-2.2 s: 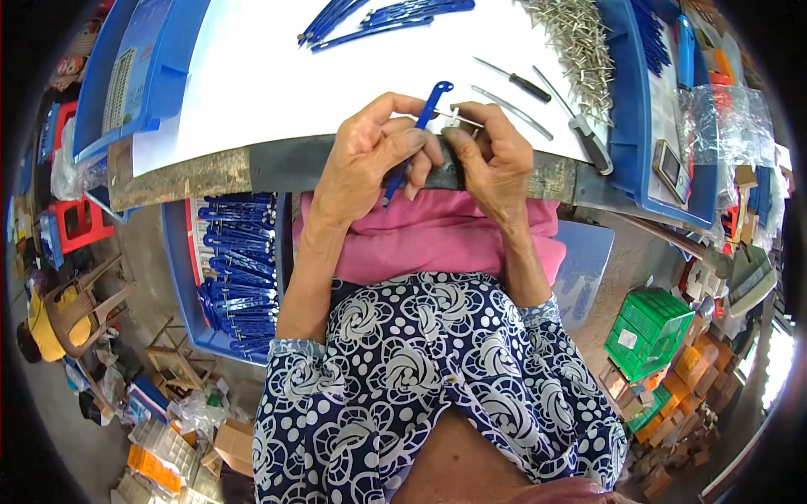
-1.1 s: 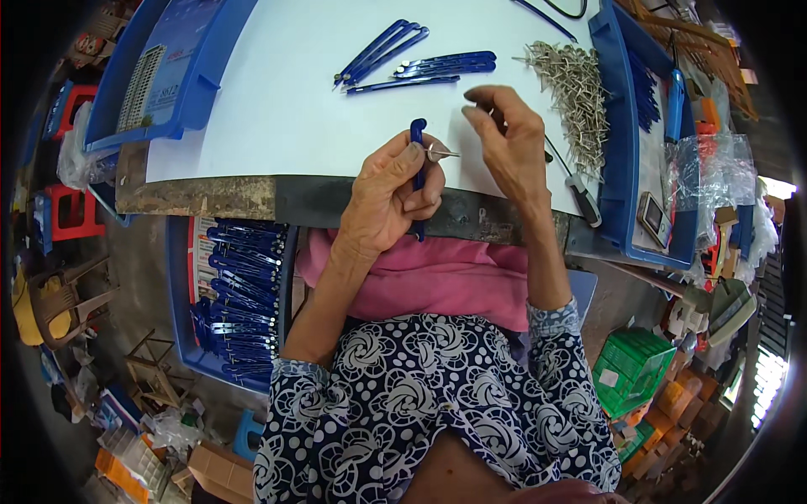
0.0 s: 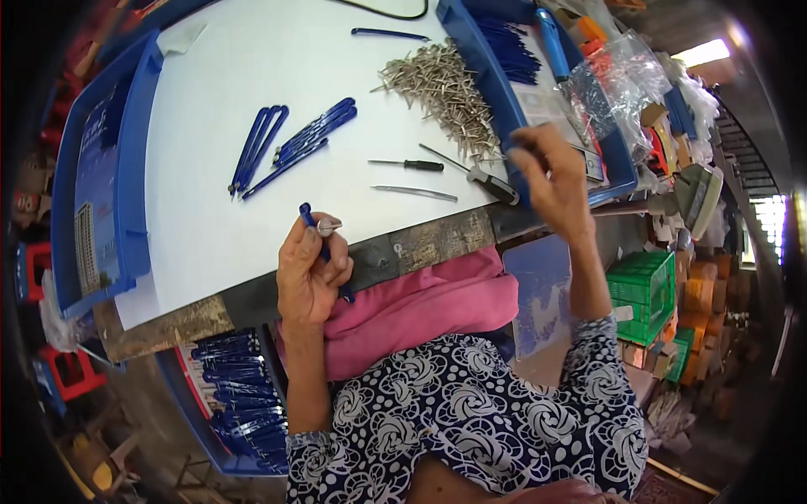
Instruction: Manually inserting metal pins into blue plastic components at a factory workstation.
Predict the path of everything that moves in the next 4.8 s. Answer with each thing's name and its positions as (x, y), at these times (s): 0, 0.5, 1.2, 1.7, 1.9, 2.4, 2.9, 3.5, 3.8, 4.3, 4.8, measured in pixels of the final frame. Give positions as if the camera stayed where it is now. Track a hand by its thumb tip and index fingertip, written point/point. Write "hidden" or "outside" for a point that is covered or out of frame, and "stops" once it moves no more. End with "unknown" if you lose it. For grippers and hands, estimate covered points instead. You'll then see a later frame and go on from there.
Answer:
blue plastic arm with hooked end: (325, 252) (322, 251) (321, 252) (321, 251) (322, 252) (325, 250) (322, 249) (327, 260) (320, 263) (344, 274) (376, 285)
metal pin with thumbwheel: (327, 227) (317, 227) (312, 232) (312, 232) (313, 229) (317, 226) (314, 224) (325, 241) (328, 233) (354, 238) (382, 248)
blue plastic arm with hooked end: hidden hidden hidden hidden hidden hidden (505, 97) (519, 118) (441, 192) (408, 228) (418, 253)
left hand: (310, 229)/(332, 221) (302, 229)/(321, 220) (297, 233)/(314, 224) (301, 233)/(316, 226) (302, 234)/(318, 221) (306, 230)/(323, 220) (303, 228)/(319, 219) (297, 228)/(321, 223) (313, 226)/(327, 223) (340, 241)/(356, 224) (380, 253)/(387, 239)
right hand: (518, 149)/(517, 133) (515, 82)/(507, 67) (507, 76)/(513, 54) (508, 83)/(509, 64) (509, 81)/(506, 63) (517, 92)/(512, 74) (526, 106)/(520, 98) (517, 140)/(516, 115) (433, 201)/(432, 181) (393, 231)/(383, 204) (418, 238)/(396, 230)

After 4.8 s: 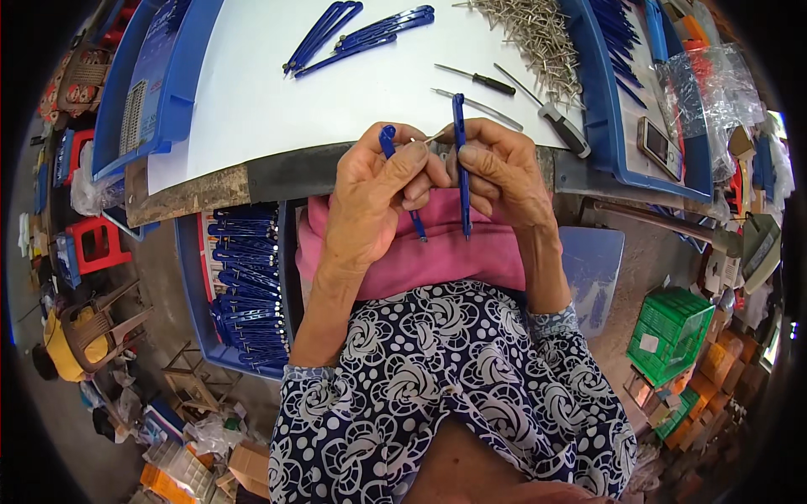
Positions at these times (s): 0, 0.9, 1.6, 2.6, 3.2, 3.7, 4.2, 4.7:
blue plastic arm with hooked end: (402, 181) hidden (402, 193) (407, 211) (412, 175) (409, 182) (401, 183) (409, 191)
metal pin with thumbwheel: (420, 142) (427, 148) (418, 153) (435, 169) (433, 168) (428, 157) (416, 154) (425, 160)
blue plastic arm with hooked end: (462, 165) (459, 170) (452, 173) (465, 174) (473, 182) (473, 171) (464, 175) (476, 198)
right hand: (465, 148)/(443, 135) (463, 148)/(437, 132) (446, 162)/(436, 135) (463, 168)/(455, 151) (465, 162)/(457, 149) (465, 154)/(459, 135) (475, 157)/(463, 131) (492, 179)/(470, 135)

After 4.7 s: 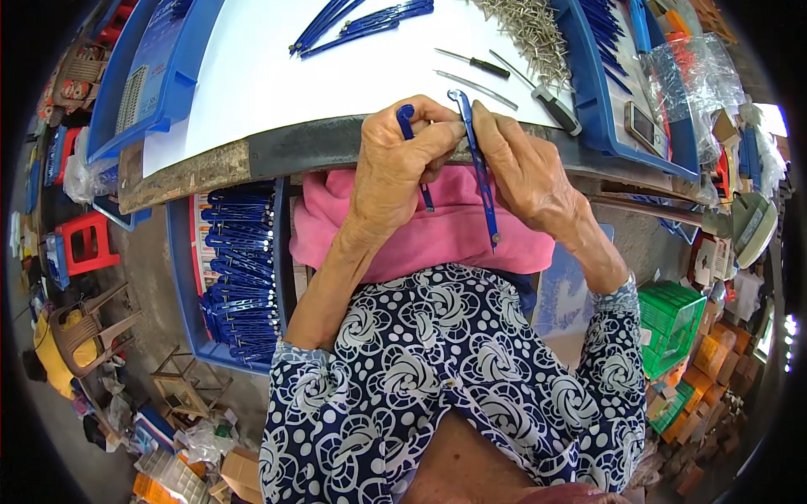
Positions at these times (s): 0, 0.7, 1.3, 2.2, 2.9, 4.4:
blue plastic arm with hooked end: (415, 155) (455, 129) (463, 97) (473, 72) (494, 63) (521, 78)
metal pin with thumbwheel: (431, 125) (471, 132) (476, 99) (494, 84) hidden (524, 87)
blue plastic arm with hooked end: (479, 164) (532, 121) (493, 47) (529, 94) (534, 102) (559, 47)
left hand: (455, 126)/(456, 132) (491, 137)/(486, 141) (494, 105)/(485, 110) (509, 92)/(504, 98) (504, 63)/(497, 61) (531, 98)/(522, 98)
right hand: (492, 150)/(474, 100) (507, 140)/(498, 129) (501, 87)/(493, 99) (537, 106)/(529, 86) (518, 52)/(510, 55) (545, 78)/(531, 96)

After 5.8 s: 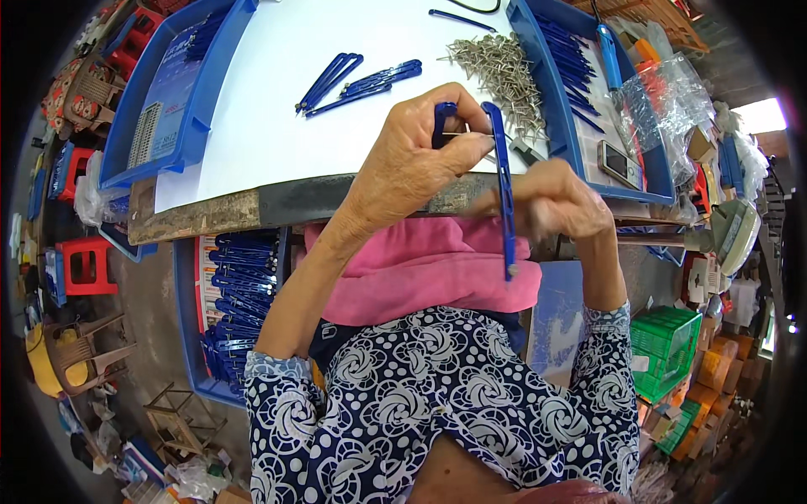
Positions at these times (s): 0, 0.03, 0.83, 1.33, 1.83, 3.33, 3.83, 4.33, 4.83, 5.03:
blue plastic arm with hooked end: (439, 129) (438, 129) (423, 193) (420, 195) (439, 191) (475, 205) (454, 195) (426, 219) stops
metal pin with thumbwheel: (467, 132) (466, 133) (417, 157) (413, 160) (455, 162) (500, 225) (482, 214) (452, 201) stops
blue plastic arm with hooked end: (504, 185) (507, 186) (449, 188) (441, 192) (468, 192) (531, 272) (491, 227) (470, 246) (462, 234) (464, 242)
left hand: (489, 142)/(485, 139) (488, 143)/(484, 140) (422, 167)/(422, 155) (418, 167)/(422, 157) (448, 182)/(460, 147) (507, 234)/(509, 220) (486, 217)/(490, 209) (451, 200)/(460, 192) (437, 199)/(449, 189) (443, 201)/(452, 191)
right hand: (565, 189)/(481, 167) (572, 214)/(480, 186) (442, 205)/(445, 197) (429, 199)/(434, 198) (474, 179)/(451, 180) (581, 284)/(498, 225) (546, 248)/(482, 223) (471, 251)/(448, 247) (467, 240)/(445, 243) (472, 252)/(448, 255)

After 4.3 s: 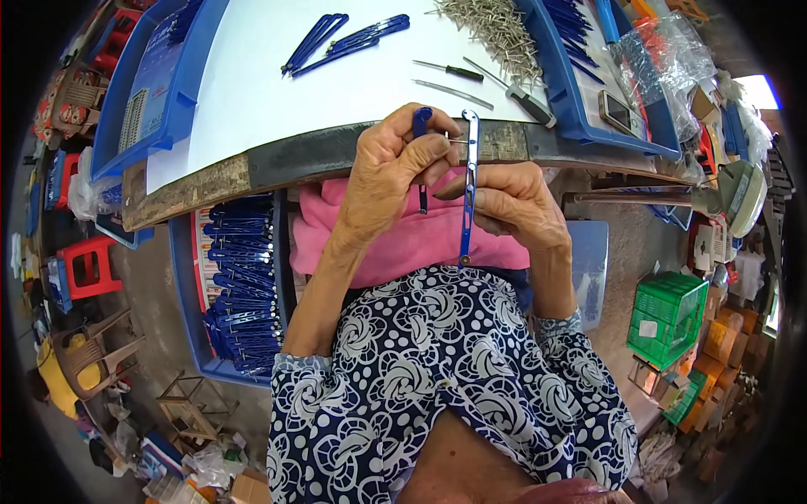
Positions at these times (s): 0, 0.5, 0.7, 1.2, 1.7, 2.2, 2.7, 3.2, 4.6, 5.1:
blue plastic arm with hooked end: (421, 159) (421, 164) (424, 163) (439, 173) (419, 170) (397, 156) (381, 148) (373, 148) (358, 136) (346, 131)
metal pin with thumbwheel: (448, 139) (436, 140) (441, 142) (461, 160) (442, 146) (423, 125) (410, 127) (403, 127) (389, 128) (379, 128)
blue plastic arm with hooked end: (470, 186) (461, 176) (463, 183) (479, 192) (460, 179) (438, 157) (416, 160) (410, 159) (390, 151) (371, 146)
left hand: (446, 137)/(455, 130) (431, 138)/(444, 129) (438, 141)/(447, 132) (460, 158)/(469, 147) (439, 142)/(448, 130) (408, 162)/(412, 131) (378, 166)/(384, 129) (370, 166)/(376, 131) (371, 180)/(365, 163) (343, 162)/(345, 152)
right hand: (471, 190)/(446, 190) (466, 181)/(444, 187) (473, 192)/(448, 199) (481, 196)/(477, 170) (454, 183)/(447, 171) (437, 151)/(432, 167) (416, 156)/(404, 165) (410, 157)/(401, 167) (395, 161)/(400, 178) (394, 157)/(378, 100)

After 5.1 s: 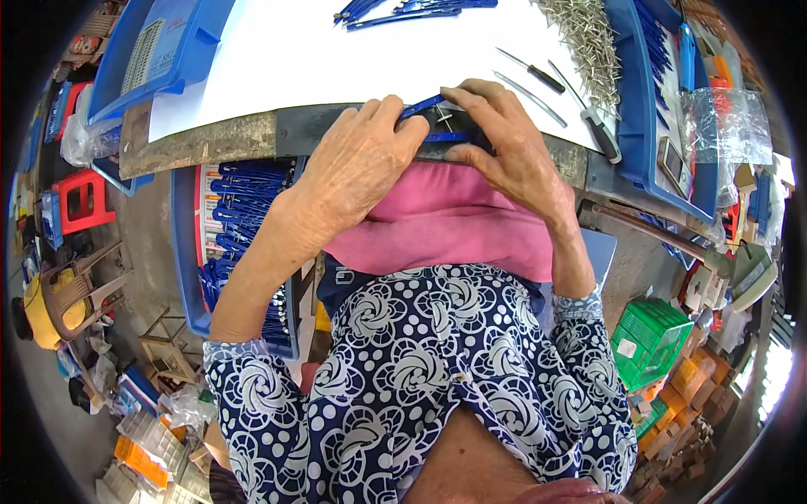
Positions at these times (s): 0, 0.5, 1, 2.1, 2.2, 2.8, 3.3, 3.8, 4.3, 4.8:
blue plastic arm with hooked end: (406, 112) (409, 111) (408, 115) (351, 118) (293, 125) (346, 116) (407, 119) (334, 130) (268, 136) (354, 124)
metal pin with thumbwheel: (445, 118) (449, 127) (449, 133) (394, 131) (331, 133) (389, 129) (449, 134) (371, 137) (306, 133) (396, 131)
blue plastic arm with hooked end: (431, 137) (424, 143) (416, 146) (354, 143) (296, 149) (351, 140) (408, 142) (336, 151) (273, 153) (356, 142)
left hand: (395, 147)/(400, 137) (375, 146)/(379, 133) (370, 142)/(369, 134) (303, 153)/(305, 141) (254, 158)/(254, 147) (296, 145)/(297, 142) (359, 149)/(358, 143) (289, 158)/(292, 149) (237, 169)/(240, 160) (305, 153)/(309, 142)
right hand: (454, 155)/(453, 87) (464, 160)/(459, 103) (461, 168)/(463, 106) (402, 164)/(402, 112) (341, 165)/(343, 122) (400, 158)/(400, 115) (461, 156)/(459, 111) (393, 157)/(391, 120) (335, 151)/(326, 126) (413, 150)/(407, 119)

